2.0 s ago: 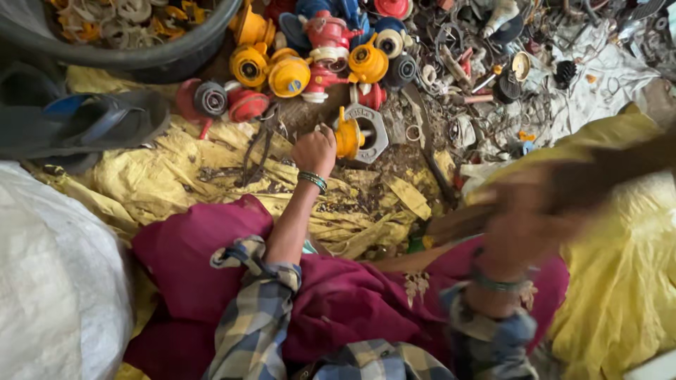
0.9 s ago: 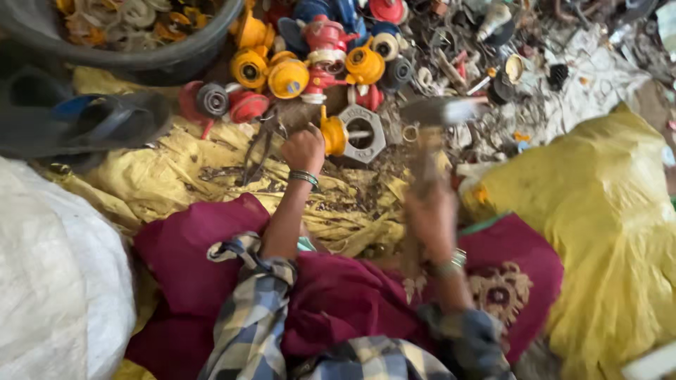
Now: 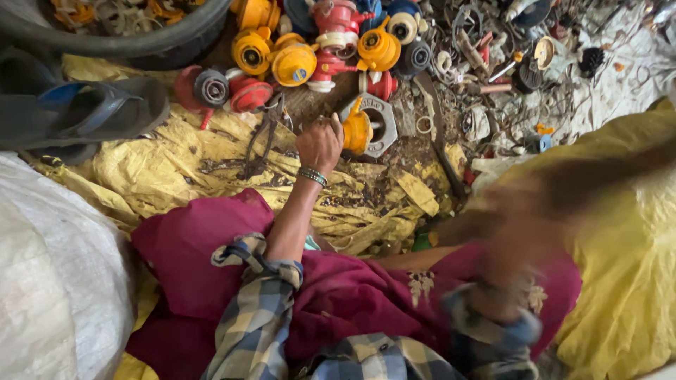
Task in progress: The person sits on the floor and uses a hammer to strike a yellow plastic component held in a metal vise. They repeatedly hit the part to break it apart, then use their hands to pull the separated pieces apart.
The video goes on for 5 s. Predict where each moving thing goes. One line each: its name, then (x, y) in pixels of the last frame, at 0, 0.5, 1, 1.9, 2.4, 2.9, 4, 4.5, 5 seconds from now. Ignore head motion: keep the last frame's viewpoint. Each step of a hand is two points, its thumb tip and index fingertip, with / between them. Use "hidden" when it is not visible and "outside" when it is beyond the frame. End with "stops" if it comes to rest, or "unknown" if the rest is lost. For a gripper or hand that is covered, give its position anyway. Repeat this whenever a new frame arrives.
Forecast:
wooden-handled hammer: (607, 179) (648, 200) (457, 152) (674, 211) (619, 178) (413, 170) (385, 186) (385, 185) (392, 192)
yellow gas regulator: (356, 130) (355, 136) (352, 131) (355, 127) (352, 125) (350, 121) (341, 140) (334, 133) (359, 155)
left hand: (336, 117)/(331, 132) (335, 122)/(329, 139) (334, 116)/(328, 134) (335, 115)/(328, 130) (334, 112)/(328, 128) (334, 109)/(325, 127) (322, 123)/(323, 128) (317, 111)/(316, 123) (342, 130)/(339, 135)
right hand: (491, 180)/(528, 160) (531, 198)/(592, 175) (429, 207)/(449, 180) (577, 194)/(614, 182) (508, 202)/(519, 196) (395, 198)/(408, 183) (374, 203)/(379, 199) (373, 203)/(379, 198) (379, 209)/(382, 209)

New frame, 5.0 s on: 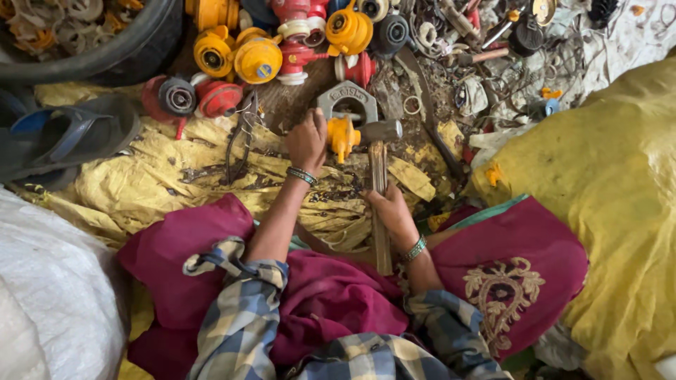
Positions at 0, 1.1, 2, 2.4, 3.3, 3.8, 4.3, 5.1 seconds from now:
wooden-handled hammer: (378, 172) (644, 168) (418, 147) (670, 168) (420, 147) (664, 183) (580, 118) (403, 166)
yellow gas regulator: (341, 136) (354, 124) (352, 122) (353, 123) (351, 120) (353, 125) (353, 126) (347, 133)
left hand: (319, 111)/(319, 117) (331, 97)/(328, 111) (331, 100)/(328, 112) (328, 100)/(327, 117) (326, 98)/(324, 114) (326, 99)/(324, 115) (328, 96)/(324, 110) (331, 102)/(321, 109)
right hand: (366, 192)/(369, 191) (541, 192)/(571, 172) (392, 170)/(405, 157) (634, 200)/(599, 163) (391, 167)/(401, 160) (614, 194)/(593, 170) (501, 177)/(494, 181) (395, 180)/(393, 186)

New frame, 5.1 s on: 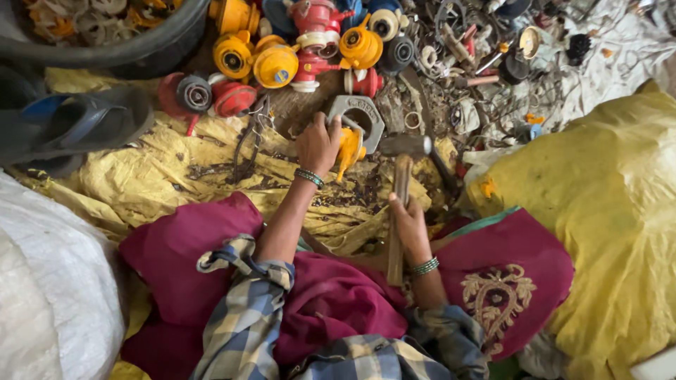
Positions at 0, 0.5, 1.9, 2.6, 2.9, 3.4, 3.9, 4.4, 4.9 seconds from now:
wooden-handled hammer: (402, 182) (423, 168) (625, 189) (641, 197) (434, 152) (381, 160) (642, 193) (443, 159) (387, 164)
yellow gas regulator: (350, 148) (351, 139) stops
left hand: (337, 117)/(326, 124) (331, 113)/(326, 118) (332, 109)/(326, 117) (332, 110)/(327, 119) (328, 103)/(323, 119) (333, 110)/(327, 116) (332, 111)/(327, 121) (329, 106)/(323, 117) (330, 105)/(324, 118)
right hand: (394, 194)/(392, 200) (398, 197)/(412, 189) (538, 189)/(530, 174) (582, 198)/(593, 177) (423, 188)/(423, 189) (394, 177)/(400, 172) (558, 192)/(548, 179) (435, 195)/(429, 196) (398, 191)/(403, 191)

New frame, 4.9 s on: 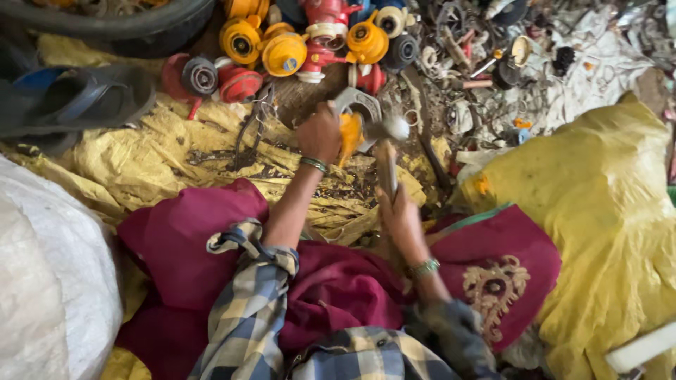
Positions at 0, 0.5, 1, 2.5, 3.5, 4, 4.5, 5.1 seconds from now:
wooden-handled hammer: (387, 164) (615, 211) (481, 154) (374, 177) (390, 163) (599, 179) (569, 159) (558, 156)
left hand: (333, 103)/(326, 116) (331, 103)/(325, 117) (331, 103)/(325, 115) (335, 113)/(326, 116) stops
right hand: (397, 190)/(401, 191) (520, 213)/(538, 196) (458, 199)/(452, 203) (368, 193)/(370, 201) (393, 186)/(399, 184) (502, 190)/(492, 175) (516, 209)/(497, 195) (489, 201)/(491, 191)

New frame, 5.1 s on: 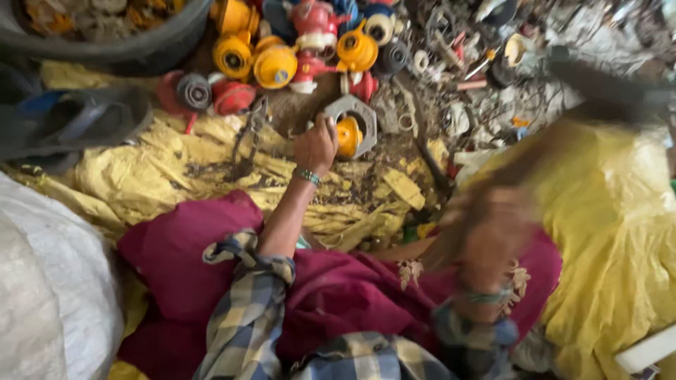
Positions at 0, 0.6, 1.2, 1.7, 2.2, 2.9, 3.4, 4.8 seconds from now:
wooden-handled hammer: (549, 153) (447, 151) (394, 165) (368, 178) (369, 182) (374, 168) (396, 150) (369, 161)
yellow gas regulator: (346, 137) (342, 134) (342, 136) (333, 137) (335, 124) (333, 129) (338, 127) (337, 122)
left hand: (332, 120)/(326, 120) (327, 117)/(321, 120) (327, 122)/(320, 119) (311, 111)/(309, 117) (314, 111)/(310, 117) (312, 120)/(310, 126) (317, 118)/(315, 126) (320, 115)/(317, 123)
right hand: (483, 200)/(484, 190) (435, 199)/(427, 203) (386, 189)/(387, 195) (368, 196)/(369, 205) (369, 198)/(365, 204) (369, 195)/(373, 195) (383, 169)/(393, 169) (374, 182)/(383, 175)

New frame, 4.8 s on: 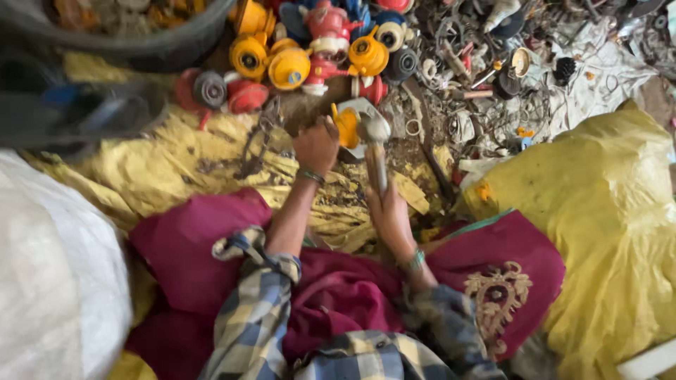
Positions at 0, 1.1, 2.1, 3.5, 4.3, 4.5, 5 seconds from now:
wooden-handled hammer: (376, 166) (375, 180) (569, 169) (382, 204) (383, 195) (406, 172) (385, 171)
yellow gas regulator: (345, 127) (336, 138) (344, 132) (301, 119) (340, 132) (349, 133) (341, 129)
left hand: (329, 119)/(326, 128) (321, 121)/(320, 139) (326, 119)/(322, 127) (292, 114)/(286, 102) (324, 120)/(321, 141) (330, 119)/(327, 139) (325, 118)/(323, 136)
right hand: (380, 186)/(389, 180) (373, 195)/(376, 205) (486, 209)/(475, 194) (384, 203)/(376, 214) (372, 208)/(372, 212) (392, 205)/(396, 201) (378, 190)/(384, 190)

